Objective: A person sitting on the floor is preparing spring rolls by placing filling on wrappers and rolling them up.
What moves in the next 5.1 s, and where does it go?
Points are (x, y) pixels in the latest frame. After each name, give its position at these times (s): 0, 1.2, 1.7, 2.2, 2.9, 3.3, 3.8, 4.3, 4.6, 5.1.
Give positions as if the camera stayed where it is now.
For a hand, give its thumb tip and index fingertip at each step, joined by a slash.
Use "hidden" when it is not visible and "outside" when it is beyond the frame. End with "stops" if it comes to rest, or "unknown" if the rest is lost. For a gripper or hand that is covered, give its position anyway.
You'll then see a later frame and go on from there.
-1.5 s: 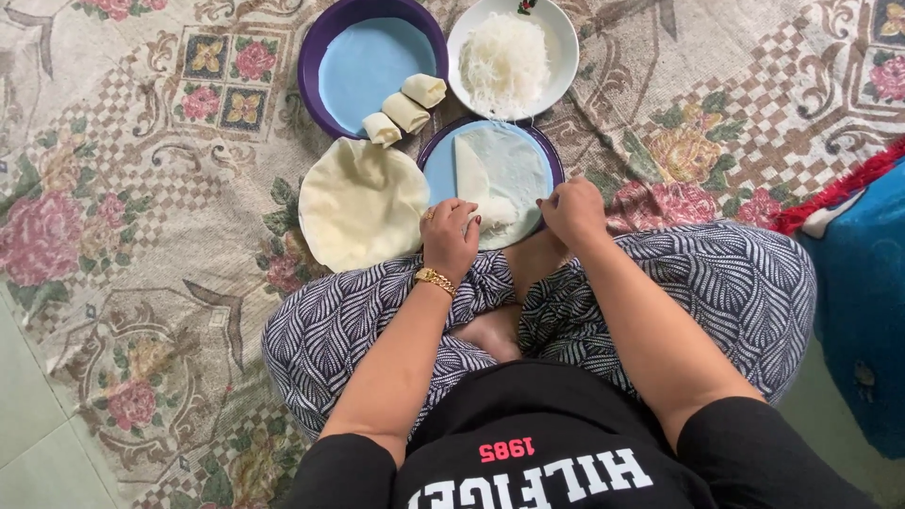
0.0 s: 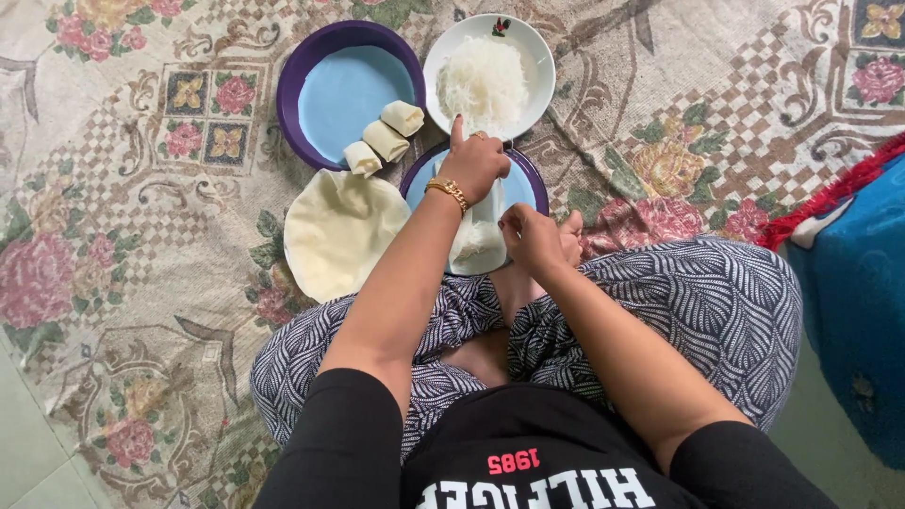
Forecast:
spring roll wrapper with noodle filling: (481, 226) (460, 213) (461, 204) (468, 204) (467, 205) (467, 204) (468, 212) (476, 208) (476, 208) (467, 200)
left hand: (496, 169)/(499, 178) (453, 189)/(470, 186) (482, 255)/(488, 231) (510, 259)/(511, 240) (504, 253)/(500, 246) (511, 253)/(502, 241) (492, 240)/(496, 232) (482, 225)/(493, 223) (475, 223)/(490, 220) (500, 256)/(500, 237)
right hand: (507, 228)/(506, 222) (483, 239)/(465, 232) (499, 232)/(486, 212) (525, 219)/(509, 215) (499, 215)/(496, 210) (494, 187)/(490, 182) (512, 227)/(506, 220) (506, 247)/(496, 236) (517, 250)/(492, 227) (504, 217)/(486, 215)

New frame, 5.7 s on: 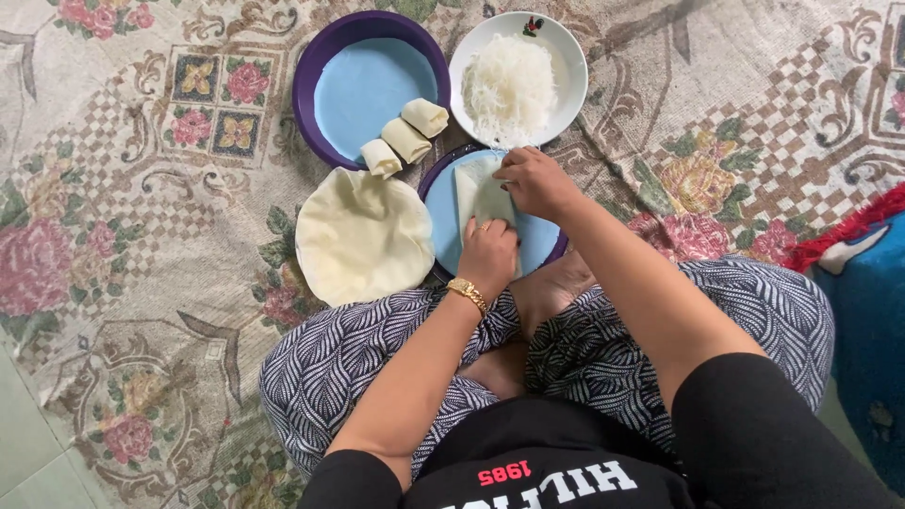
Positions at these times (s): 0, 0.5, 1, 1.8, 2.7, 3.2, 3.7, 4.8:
right hand: (506, 185)/(497, 179) (514, 215)/(514, 212) (505, 174)/(505, 167) (511, 193)/(508, 190) (514, 209)/(510, 204) (503, 170)/(502, 161) (514, 216)/(505, 217) (529, 214)/(501, 202)

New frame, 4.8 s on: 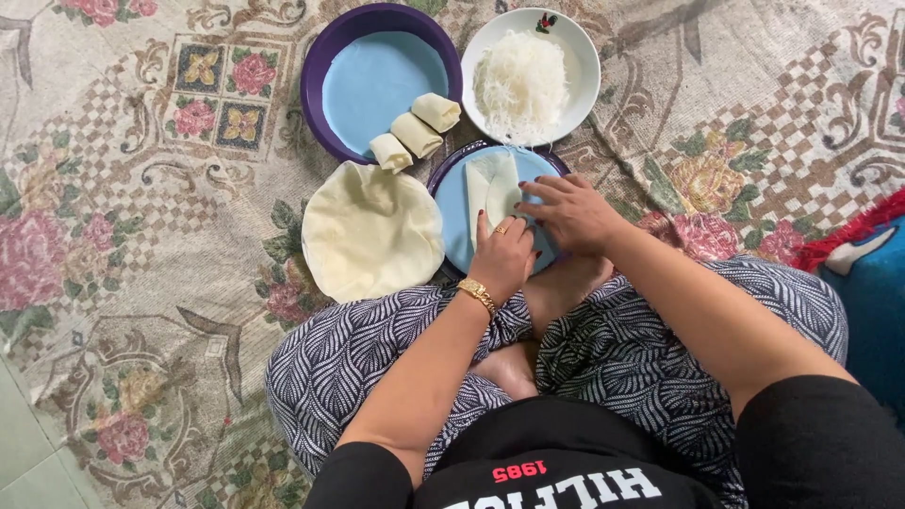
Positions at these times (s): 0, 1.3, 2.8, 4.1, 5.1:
spring roll wrapper with noodle filling: (493, 198) (497, 203) (505, 205) (507, 217) (504, 218)
left hand: (533, 252)/(529, 234) (529, 258)/(523, 231) (469, 215)/(485, 197) (489, 229)/(496, 229) (490, 228)/(490, 231)
right hand: (542, 217)/(514, 205) (521, 207)/(507, 180) (478, 282)/(484, 246) (540, 232)/(525, 227) (530, 224)/(515, 221)

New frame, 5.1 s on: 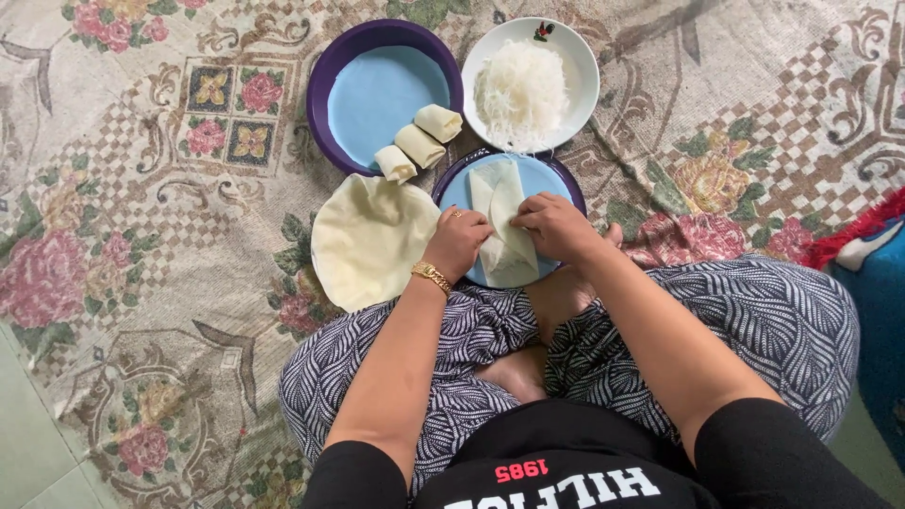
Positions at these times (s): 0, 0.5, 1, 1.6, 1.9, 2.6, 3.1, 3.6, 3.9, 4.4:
left hand: (488, 232)/(489, 235) (487, 215)/(496, 211) (486, 234)/(497, 237) (482, 235)/(494, 238) (469, 257)/(479, 254) (488, 272)/(480, 256) (485, 265)/(483, 261) (478, 265)/(493, 258) (475, 260)/(488, 262) (483, 256)/(491, 258)
right hand: (527, 228)/(513, 225) (519, 211)/(504, 205) (537, 230)/(522, 231) (526, 232)/(509, 229) (537, 249)/(527, 238) (517, 263)/(519, 244) (518, 258)/(518, 254) (530, 253)/(509, 250) (537, 248)/(506, 230) (531, 255)/(502, 250)

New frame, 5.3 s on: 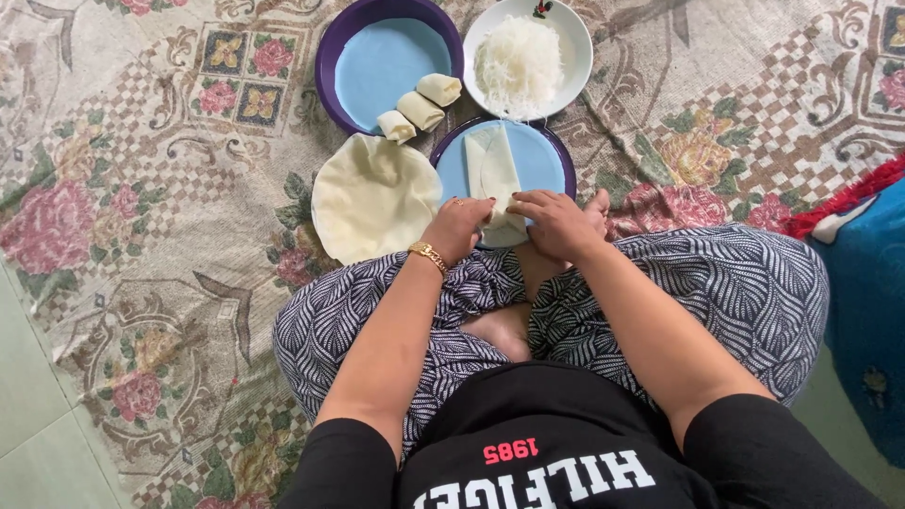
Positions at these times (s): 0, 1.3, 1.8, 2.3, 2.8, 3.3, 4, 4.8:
right hand: (534, 228)/(510, 209) (527, 231)/(520, 230) (526, 228)/(520, 227) (525, 222)/(521, 215) (521, 219)/(511, 209) stops

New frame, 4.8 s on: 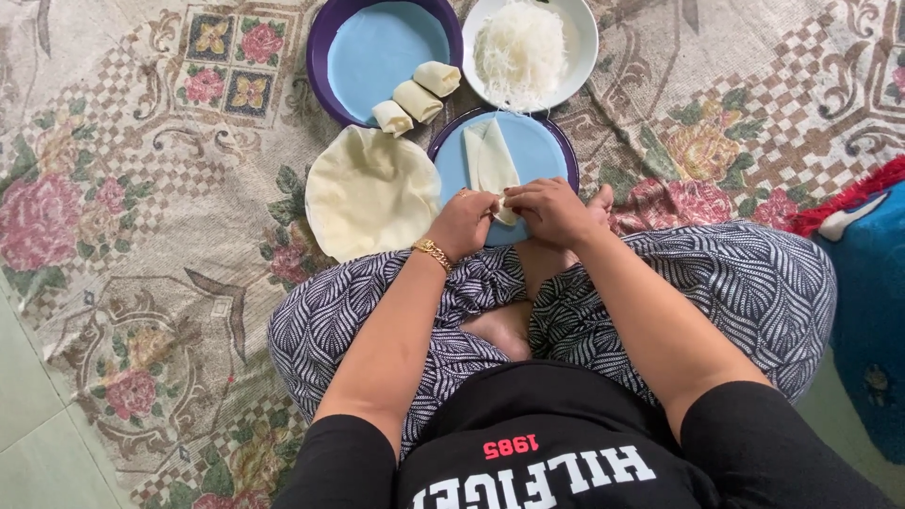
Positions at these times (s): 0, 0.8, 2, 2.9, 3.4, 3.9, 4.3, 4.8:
left hand: (491, 214)/(496, 212) (484, 194)/(482, 187) (498, 205)/(490, 187) (494, 194)/(480, 192) (489, 178)/(470, 182) (476, 179)/(459, 173) (480, 192)/(466, 186) (489, 216)/(488, 176)
right hand: (517, 211)/(508, 206) (524, 187)/(517, 185) (519, 199)/(519, 184) (521, 184)/(522, 178) (520, 178)/(517, 173) (515, 177)/(508, 166) (512, 202)/(500, 175) (508, 212)/(507, 173)

